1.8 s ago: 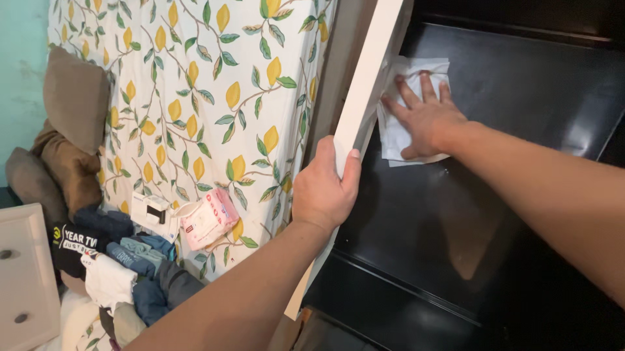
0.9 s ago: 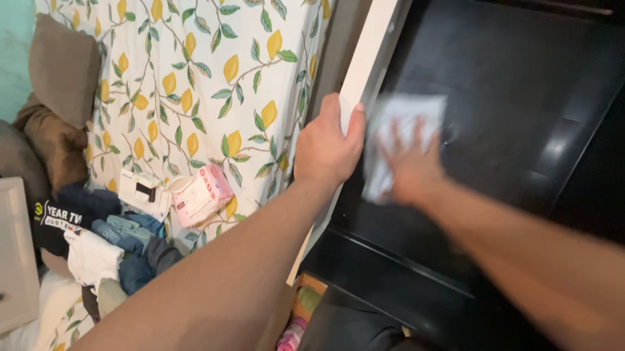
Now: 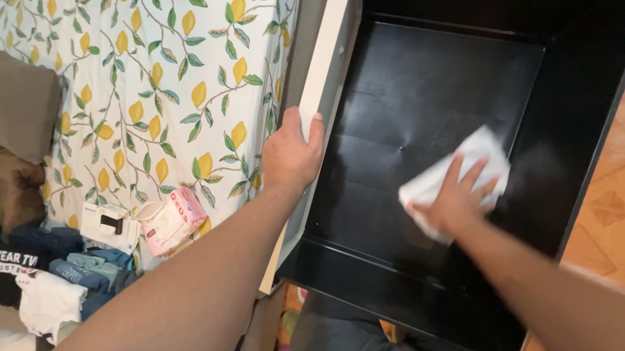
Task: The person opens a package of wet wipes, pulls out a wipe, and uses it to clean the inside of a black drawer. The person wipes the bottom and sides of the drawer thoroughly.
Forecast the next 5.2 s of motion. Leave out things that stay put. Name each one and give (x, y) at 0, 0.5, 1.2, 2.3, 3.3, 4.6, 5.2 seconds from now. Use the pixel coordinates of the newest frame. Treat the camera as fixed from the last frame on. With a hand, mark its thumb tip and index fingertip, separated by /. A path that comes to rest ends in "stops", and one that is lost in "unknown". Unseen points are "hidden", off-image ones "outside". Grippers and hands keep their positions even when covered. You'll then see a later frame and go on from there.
black drawer with cream front: (425, 156) (420, 150) (390, 145) (386, 143) (384, 144) (382, 130) (379, 141)
white wet wipe: (456, 180) (463, 174) (409, 232) (447, 166) (436, 207) (364, 159) (421, 169)
left hand: (317, 116)/(300, 120) (317, 115)/(302, 117) (307, 105)/(295, 113) (307, 102)/(295, 113) (303, 106)/(292, 116) (307, 98)/(296, 106) (306, 102)/(295, 108)
right hand: (407, 207)/(460, 154) (415, 185)/(489, 146) (408, 205)/(421, 220) (394, 204)/(447, 146) (404, 269)/(418, 190) (339, 219)/(354, 151) (378, 218)/(416, 152)

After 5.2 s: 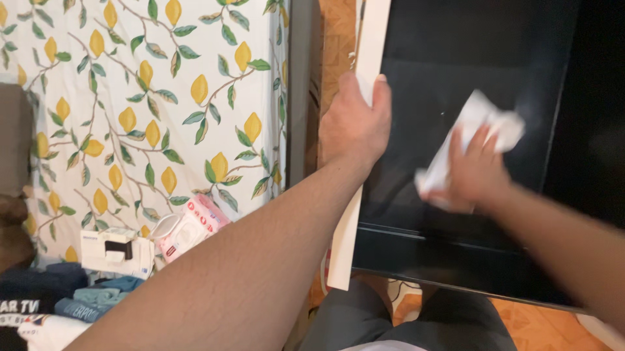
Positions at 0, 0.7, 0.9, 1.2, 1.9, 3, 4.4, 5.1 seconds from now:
white wet wipe: (469, 144) (405, 82) (389, 144) (402, 95) (401, 126) (376, 187) (377, 177) (367, 221)
right hand: (426, 199)/(461, 128) (370, 141)/(372, 85) (363, 212)/(357, 156) (372, 153)/(378, 109) (381, 181)/(389, 126) (358, 177)/(348, 172) (367, 134)/(362, 132) (356, 161)/(344, 186)

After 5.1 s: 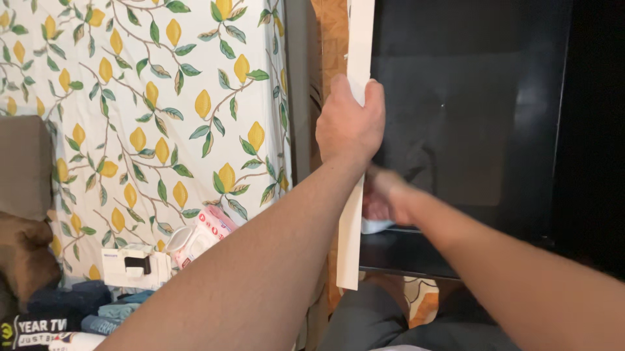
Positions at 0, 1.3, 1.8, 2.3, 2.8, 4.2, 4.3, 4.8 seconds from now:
black drawer with cream front: (464, 107) (464, 112) (468, 110) (486, 102) (473, 80) (467, 75) (474, 78) (469, 98)
white wet wipe: (375, 222) (368, 224) (375, 221) (381, 151) (366, 69) outside (375, 1) (472, 4)
left hand: (373, 81)/(353, 91) (372, 80)/(350, 91) (368, 73)/(353, 94) (367, 79)/(358, 95) (358, 101)/(340, 82) (357, 107)/(341, 84) (358, 112)/(342, 89) (347, 129)/(331, 108)
right hand: (361, 162)/(350, 188) (358, 164)/(343, 194) (369, 147)/(345, 177) (391, 97)/(352, 117) (382, 14)/(348, 39) outside outside (520, 3)/outside

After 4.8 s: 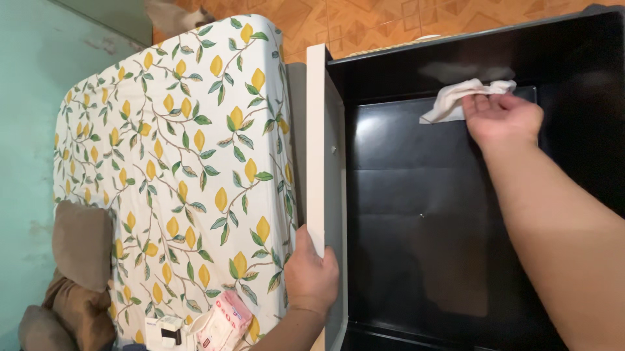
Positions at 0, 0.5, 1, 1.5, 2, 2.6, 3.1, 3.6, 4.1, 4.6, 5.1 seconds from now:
black drawer with cream front: (444, 214) (448, 204) (440, 206) (460, 217) (465, 223) (475, 240) (519, 303) outside hidden outside hidden
white wet wipe: (459, 98) (379, 84) (500, 89) (546, 130) (531, 163) (527, 332) (440, 348) outside outside outside outside
left hand: (327, 247)/(314, 225) (338, 231)/(323, 207) (332, 232)/(318, 211) (347, 235)/(330, 212) (345, 236)/(329, 217) (353, 255)/(336, 236) (368, 316)/(357, 289) outside/(529, 335) outside outside outside
right hand: (506, 97)/(491, 84) (390, 67)/(368, 68) (534, 51)/(521, 49) (506, 164)/(560, 129) (518, 201)/(539, 177) (520, 336)/outside outside outside outside outside outside

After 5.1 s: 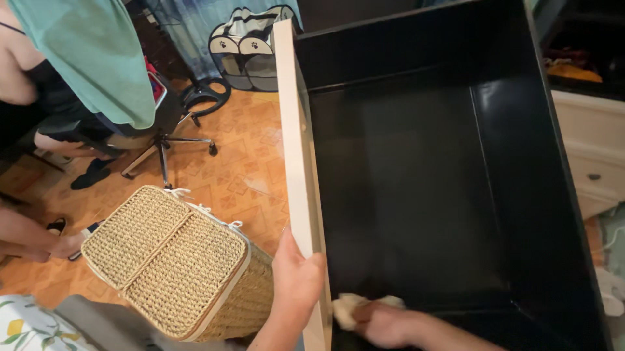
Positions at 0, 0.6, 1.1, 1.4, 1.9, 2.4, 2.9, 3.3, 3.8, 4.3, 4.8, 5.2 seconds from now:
black drawer with cream front: (415, 185) (454, 180) (437, 179) (426, 187) (421, 190) (398, 208) (310, 204) (250, 208) (194, 246) (140, 254) (122, 254) (121, 260)
white wet wipe: (359, 309) (382, 297) (352, 310) (390, 331) (390, 313) (357, 329) (297, 320) (284, 325) (276, 326) (236, 315) (205, 313) (188, 301)
left hand: (315, 257)/(312, 223) (343, 252)/(337, 214) (335, 254)/(328, 216) (330, 257)/(319, 216) (329, 257)/(320, 220) (312, 262)/(307, 231) (224, 257)/(222, 240) (177, 287)/(170, 259) (126, 336)/(109, 315) (71, 341)/(60, 321) (51, 325)/(40, 304) (73, 324)/(62, 313)
right hand: (357, 329)/(357, 329) (378, 301)/(374, 308) (351, 323)/(351, 328) (385, 329)/(394, 340) (394, 341)/(395, 342) (357, 346)/(358, 345) (291, 347)/(299, 347) outside outside (206, 350)/(230, 346) (175, 348)/(195, 327) (167, 343)/(190, 316)

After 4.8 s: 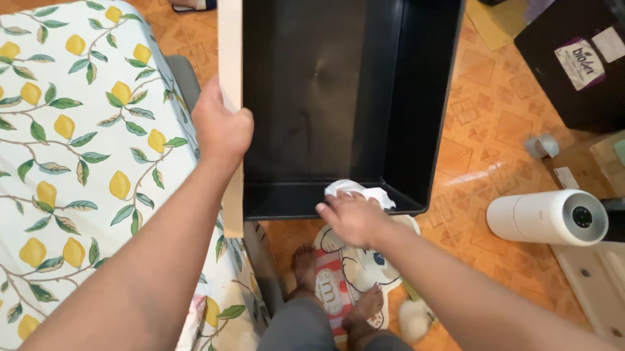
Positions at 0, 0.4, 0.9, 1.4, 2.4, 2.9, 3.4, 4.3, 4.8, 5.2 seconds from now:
black drawer with cream front: (330, 78) (310, 78) (308, 81) (298, 81) (259, 151) (269, 141) (299, 109) (333, 57) (353, 50) (340, 76)
white wet wipe: (356, 194) (350, 172) (336, 166) (294, 180) (218, 219) (254, 208) (320, 187) (364, 81) (364, 94) (322, 155)
pink wet wipes package: (194, 322) (194, 322) (194, 322) (194, 322) (160, 337) (141, 307) (151, 186) (183, 102) (213, 47) (234, 40)
left hand: (237, 106)/(235, 73) (231, 110)/(222, 88) (218, 174)/(217, 171) (207, 216)/(207, 217) (159, 319)/(148, 311) (143, 285)/(149, 272) (173, 141)/(174, 140) (215, 49)/(210, 47) (221, 24)/(221, 27) (220, 26)/(216, 23)
right hand: (321, 208)/(330, 194) (322, 200)/(333, 182) (316, 186)/(333, 178) (290, 206)/(278, 190) (238, 233)/(220, 223) (270, 230)/(249, 214) (337, 207)/(313, 196) (390, 97)/(369, 89) (379, 113)/(364, 106) (312, 174)/(311, 169)

